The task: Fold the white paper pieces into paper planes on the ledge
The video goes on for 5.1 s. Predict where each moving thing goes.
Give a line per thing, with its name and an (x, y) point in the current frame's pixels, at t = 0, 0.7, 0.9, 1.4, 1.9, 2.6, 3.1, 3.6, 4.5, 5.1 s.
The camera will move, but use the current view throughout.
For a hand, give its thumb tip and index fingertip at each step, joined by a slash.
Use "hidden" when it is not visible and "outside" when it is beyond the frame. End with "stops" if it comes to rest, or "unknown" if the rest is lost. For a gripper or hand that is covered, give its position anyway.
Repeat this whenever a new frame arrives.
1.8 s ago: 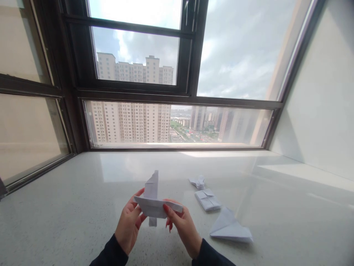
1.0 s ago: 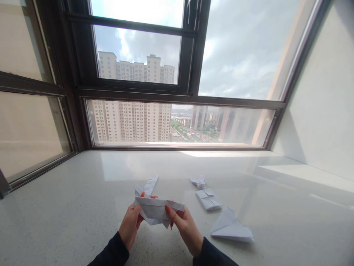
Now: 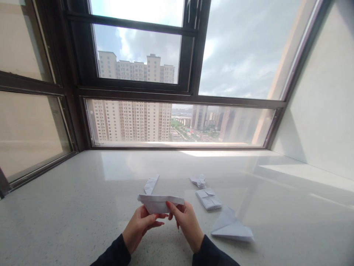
folded white paper piece: (161, 204) (160, 204) (160, 204) (159, 203) (158, 202) (160, 204) (160, 205) (161, 206) (170, 193) (167, 196)
folded white paper piece: (151, 185) (151, 185) (151, 185) (151, 185) (151, 185) (151, 185) (151, 185) (151, 185) (149, 187) (150, 206)
left hand: (161, 215)/(164, 208) (159, 204)/(163, 206) (158, 204)/(163, 207) (157, 202)/(160, 207) (156, 201)/(159, 206) (158, 203)/(161, 210) (157, 203)/(161, 211) (159, 204)/(161, 218) (156, 211)/(153, 195) (151, 212)/(153, 202)
right hand: (168, 202)/(167, 207) (167, 203)/(166, 209) (166, 203)/(166, 209) (167, 202)/(165, 207) (173, 198)/(171, 217) (169, 200)/(170, 209) (169, 201)/(169, 209) (169, 202)/(169, 210) (178, 194)/(176, 199) (175, 197)/(174, 204)

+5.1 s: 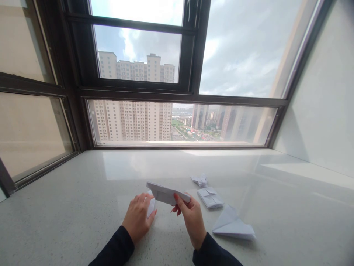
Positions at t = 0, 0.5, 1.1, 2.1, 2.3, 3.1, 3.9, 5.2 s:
folded white paper piece: (151, 205) (151, 204) (162, 210) (156, 203) (159, 208) (157, 206) (147, 194) hidden
left hand: (153, 210)/(154, 201) (145, 212)/(156, 199) (158, 209)/(160, 207) (153, 199)/(153, 195) (153, 199)/(152, 195) (161, 206)/(163, 205) (151, 196)/(153, 195) (156, 199)/(157, 207)
right hand: (176, 196)/(175, 202) (175, 196)/(174, 201) (176, 195)/(173, 197) (176, 195)/(173, 194) (174, 196)/(170, 195) (176, 195)/(173, 190) (179, 193)/(177, 191) (173, 202)/(172, 204)

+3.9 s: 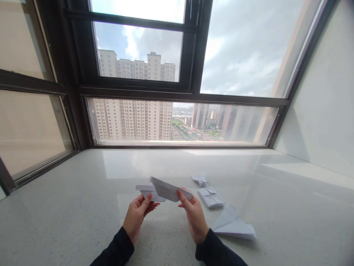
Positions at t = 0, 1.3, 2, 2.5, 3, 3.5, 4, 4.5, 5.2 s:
folded white paper piece: (169, 191) (165, 198) (161, 197) (162, 197) (159, 203) (157, 205) stops
left hand: (152, 195)/(154, 194) (157, 198)/(158, 206) (158, 198)/(160, 205) (158, 199)/(160, 204) (148, 193)/(155, 185) (150, 195)/(153, 195) (150, 194)/(158, 191) (150, 194)/(158, 191) (153, 197)/(159, 193)
right hand: (180, 192)/(178, 190) (173, 201)/(173, 204) (172, 199)/(170, 203) (174, 196)/(172, 200) (171, 199)/(169, 204) (170, 200)/(168, 208) stops

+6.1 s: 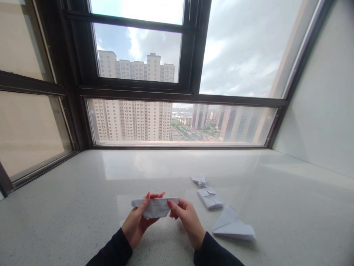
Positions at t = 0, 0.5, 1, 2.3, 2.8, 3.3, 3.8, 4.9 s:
folded white paper piece: (156, 208) (156, 208) (158, 208) outside (257, 265) (257, 265) hidden hidden
left hand: (150, 196)/(156, 197) (150, 196)/(157, 196) (148, 193)/(157, 195) (149, 195)/(155, 204) (151, 196)/(155, 205) (149, 198)/(153, 199) (151, 203)/(154, 199) (152, 205)/(155, 200)
right hand: (169, 201)/(170, 210) (169, 201)/(169, 210) (171, 201)/(168, 205) (266, 255)/outside (255, 227)/(259, 214) (154, 230)/(153, 205) (151, 237)/(153, 209) (152, 225)/(149, 210)

